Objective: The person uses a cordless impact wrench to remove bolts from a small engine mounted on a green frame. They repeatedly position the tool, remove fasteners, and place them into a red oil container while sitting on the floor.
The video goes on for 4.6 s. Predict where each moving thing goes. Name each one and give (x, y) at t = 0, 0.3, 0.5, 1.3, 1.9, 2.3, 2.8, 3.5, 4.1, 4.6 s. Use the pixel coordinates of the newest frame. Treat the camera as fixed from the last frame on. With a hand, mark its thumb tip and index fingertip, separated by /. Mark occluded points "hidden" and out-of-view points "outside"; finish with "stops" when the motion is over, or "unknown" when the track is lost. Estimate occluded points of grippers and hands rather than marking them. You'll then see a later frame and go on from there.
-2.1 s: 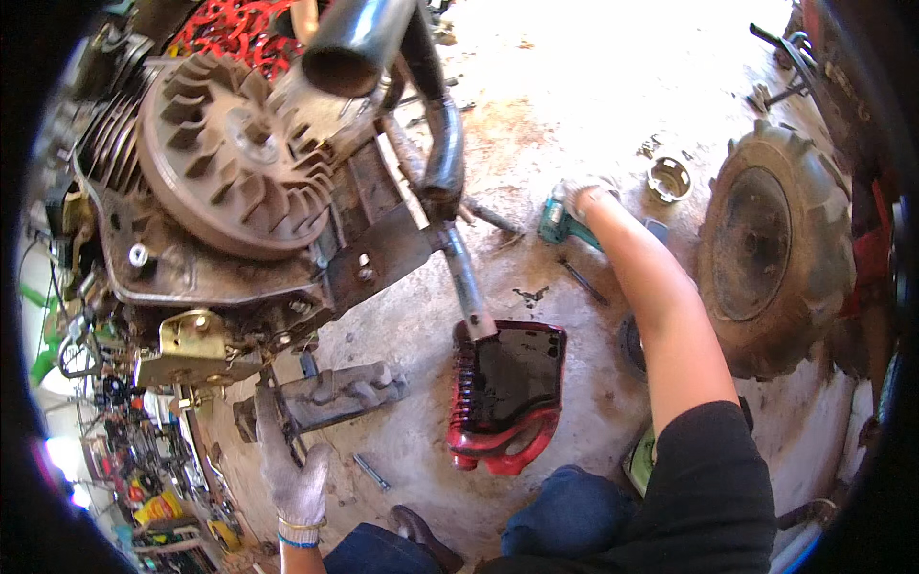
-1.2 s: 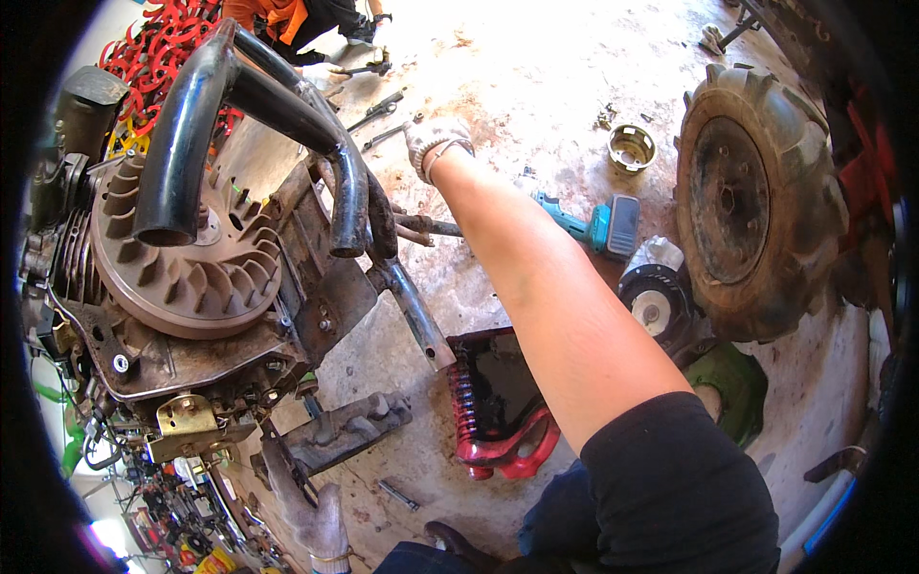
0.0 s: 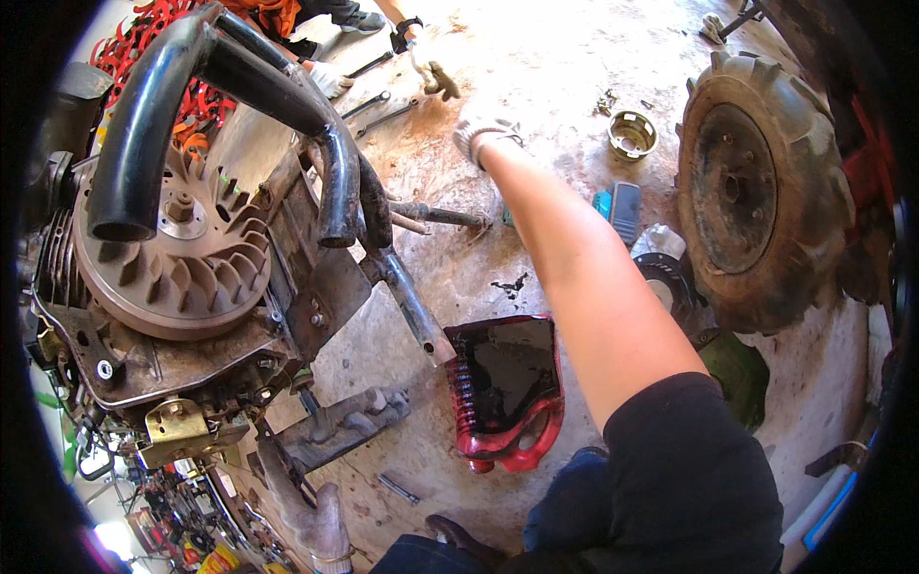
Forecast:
teal cordless impact wrench: (600, 208) (600, 208) (600, 208) (600, 208) (547, 208) (631, 376) (591, 437) (582, 433) (555, 444) (542, 495)
long steel socket: (462, 132) (482, 147) (488, 151) (522, 266) (442, 429) (432, 402) (366, 417) (338, 421) (341, 428) (310, 456)
left hand: (333, 486)/(260, 448) (333, 486)/(261, 449) (334, 487)/(261, 450) (487, 464)/(464, 422) (401, 398)/(426, 399) (360, 365)/(378, 360) (329, 386)/(349, 384) (299, 384)/(322, 382) (281, 392)/(311, 386) (252, 425)/(278, 421)
right hand: (455, 117)/(470, 120) (490, 162)/(505, 168) (499, 152)/(513, 157) (558, 295)/(554, 280) (542, 215)/(550, 177) (606, 374)/(595, 326) (569, 439)/(556, 411) (553, 405)/(545, 389) (524, 473)/(508, 431) (524, 469)/(503, 437)

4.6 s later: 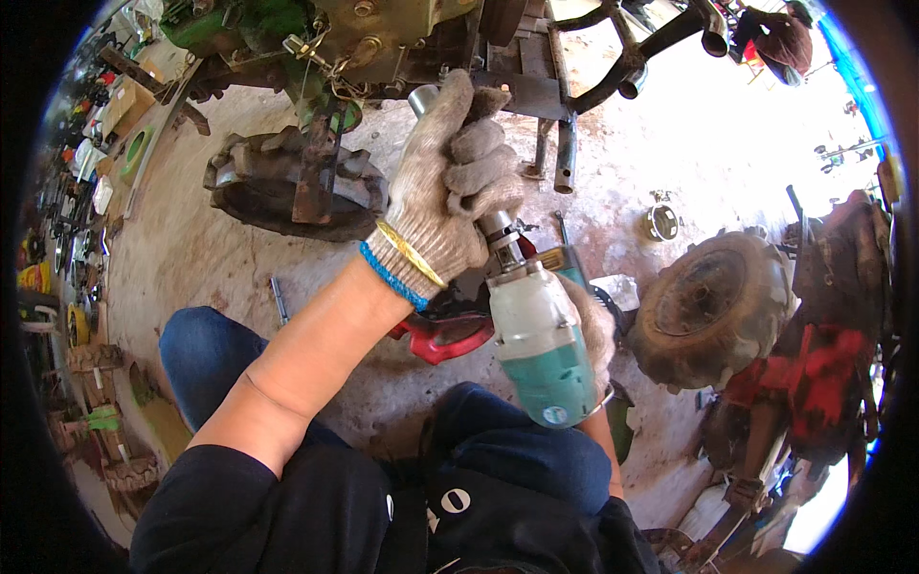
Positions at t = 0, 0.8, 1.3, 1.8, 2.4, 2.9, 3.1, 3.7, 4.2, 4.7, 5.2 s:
teal cordless impact wrench: (541, 337) (528, 300) (512, 301) (532, 336) (509, 346) (491, 328) (483, 322) (451, 311) (435, 300) (415, 296) (416, 305)
long steel socket: (452, 143) (434, 141) (418, 127) (468, 138) (488, 146) (464, 139) (460, 141) (442, 139) (433, 134) stops
red cut-open oil container: (449, 319) (449, 319) (449, 319) (449, 319) (449, 319) (450, 268) (451, 263) (449, 220) (440, 212) stops
left hand: (450, 77)/(489, 97) (443, 101)/(474, 121) (426, 128)/(443, 126) (440, 143)/(466, 145) (434, 293)/(434, 261) (405, 281)/(404, 281) (408, 278)/(405, 275) (433, 268)/(444, 275) (315, 157)/(327, 127) (353, 162)/(363, 100) (345, 142)/(350, 87)
right hand: (520, 318)/(533, 277) (511, 296)/(510, 266) (476, 317)/(479, 284) (472, 334)/(488, 291) (466, 316)/(486, 288) (453, 313)/(475, 294) (432, 315)/(451, 297) (381, 306)/(410, 284) (370, 292)/(393, 268) (343, 285)/(363, 268) (345, 289)/(374, 264)

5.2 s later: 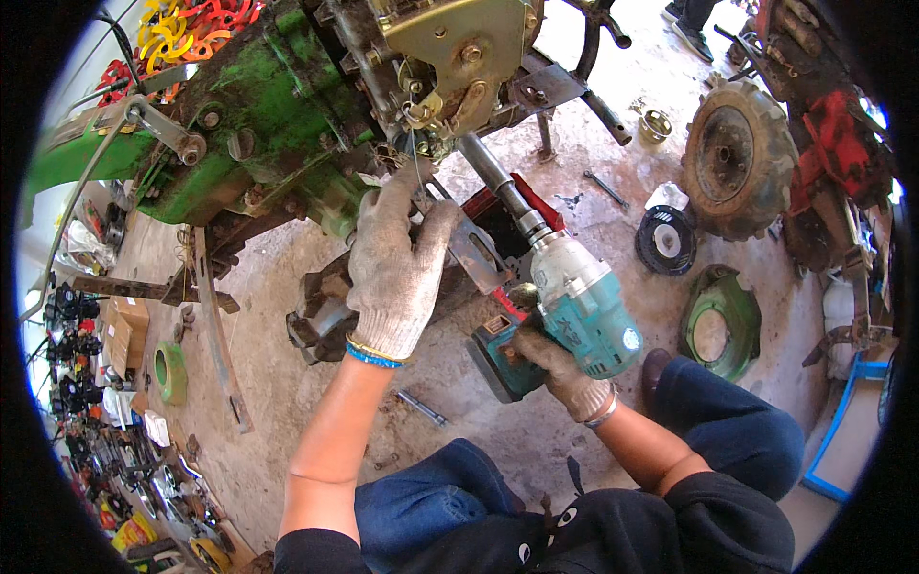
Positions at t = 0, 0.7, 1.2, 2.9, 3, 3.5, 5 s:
teal cordless impact wrench: (577, 307) (587, 298) (578, 313) (674, 330) (676, 328) (677, 325) (655, 131)
long steel socket: (490, 171) (510, 172) (501, 185) (643, 246) (645, 244) (658, 251) (644, 68)
left hand: (446, 211)/(417, 158) (437, 151)/(465, 124) (437, 150)/(461, 120) (591, 227)/(589, 226) (593, 227)/(591, 226) (572, 325)/(572, 325) (463, 433)/(456, 412)
right hand: (511, 340)/(512, 306) (525, 346)/(525, 308) (537, 351)/(525, 314) (647, 351)/(638, 332) (649, 350)/(640, 332) (658, 336)/(650, 322) (636, 130)/(640, 136)

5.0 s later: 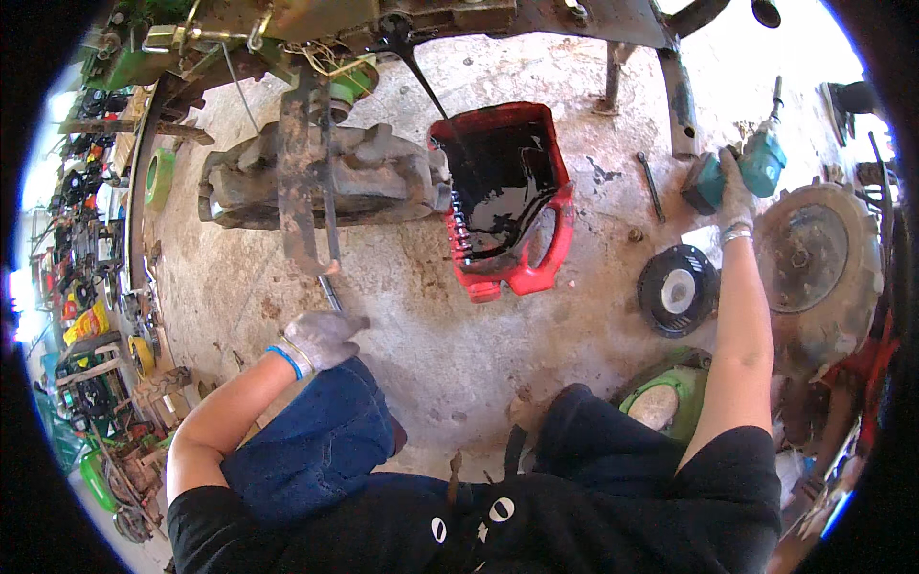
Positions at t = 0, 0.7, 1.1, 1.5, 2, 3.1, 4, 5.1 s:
left hand: (354, 348)/(362, 323) (288, 214)/(268, 203) (302, 196)/(265, 165) (304, 201)/(276, 169) (289, 245)/(275, 219) (401, 359)/(426, 305) (387, 364)/(414, 310) (393, 367)/(423, 308)
right hand: (727, 151)/(728, 160) (709, 210)/(725, 195) (520, 267)/(519, 231) (345, 199)/(357, 211) (407, 227)/(409, 227) (509, 356)/(512, 340) (506, 356)/(507, 346) (523, 329)/(526, 310)

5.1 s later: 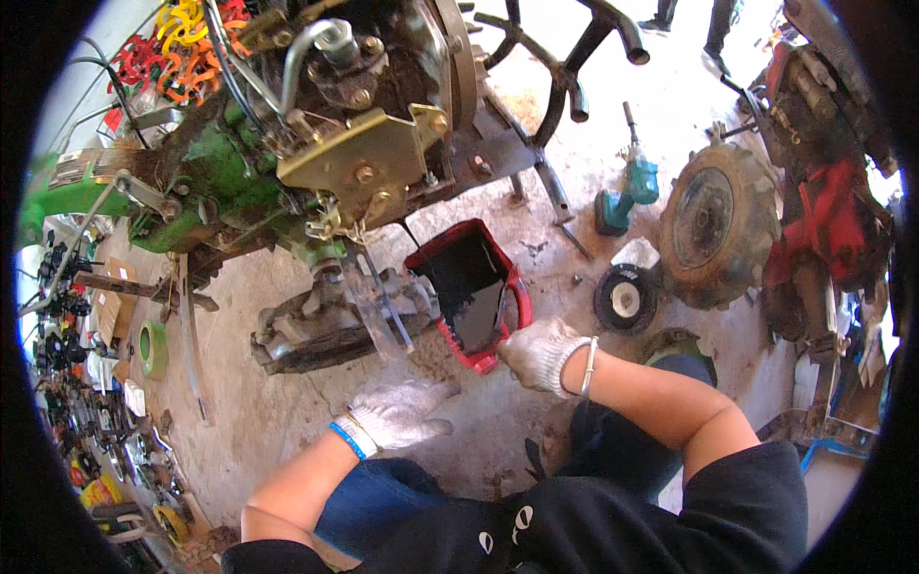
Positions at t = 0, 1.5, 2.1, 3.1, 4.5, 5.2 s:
left hand: (446, 430)/(450, 386) (459, 427)/(462, 387) (460, 428)/(463, 391) (467, 427)/(471, 385) (356, 321)/(316, 300) (380, 324)/(345, 303)
right hand: (524, 371)/(520, 359) (515, 378)/(512, 362) (516, 382)/(514, 367) (516, 382)/(514, 366) (545, 193)/(534, 207) (543, 192)/(528, 209)

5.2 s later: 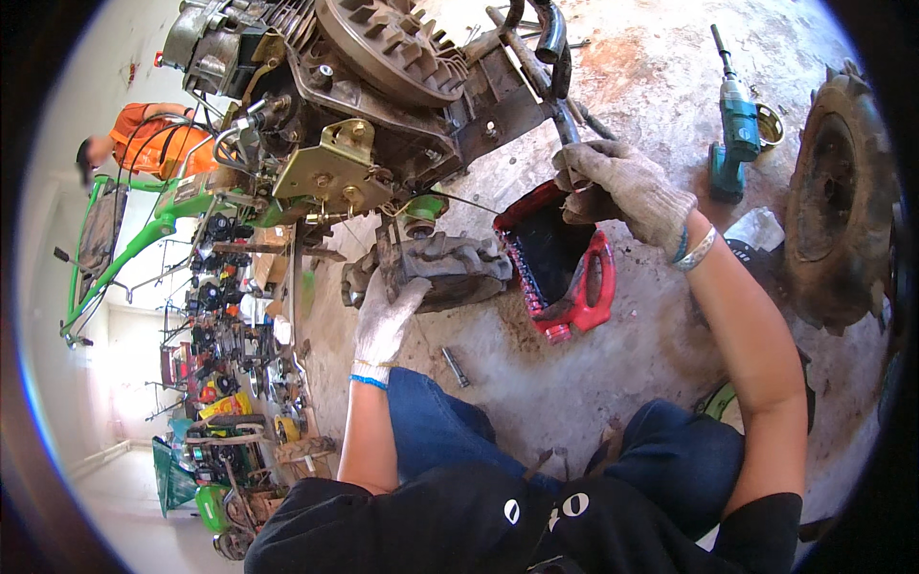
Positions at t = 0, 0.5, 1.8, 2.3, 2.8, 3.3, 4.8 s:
teal cordless impact wrench: (735, 136) (735, 136) (739, 138) (784, 210) (860, 249) (740, 409) hidden
long steel socket: (721, 49) (721, 49) (723, 54) (762, 94) hidden (730, 103) outside
left hand: (419, 282)/(404, 261) (424, 282)/(409, 264) (438, 286)/(398, 264) (444, 281)/(423, 266) (432, 302)/(419, 272) (446, 322)/(431, 296) outside
right hand: (568, 151)/(563, 170) (596, 148)/(588, 162) (715, 146)/(731, 151) (755, 216)/(754, 203) (785, 247)/(800, 184) (651, 395)/(696, 351) unknown

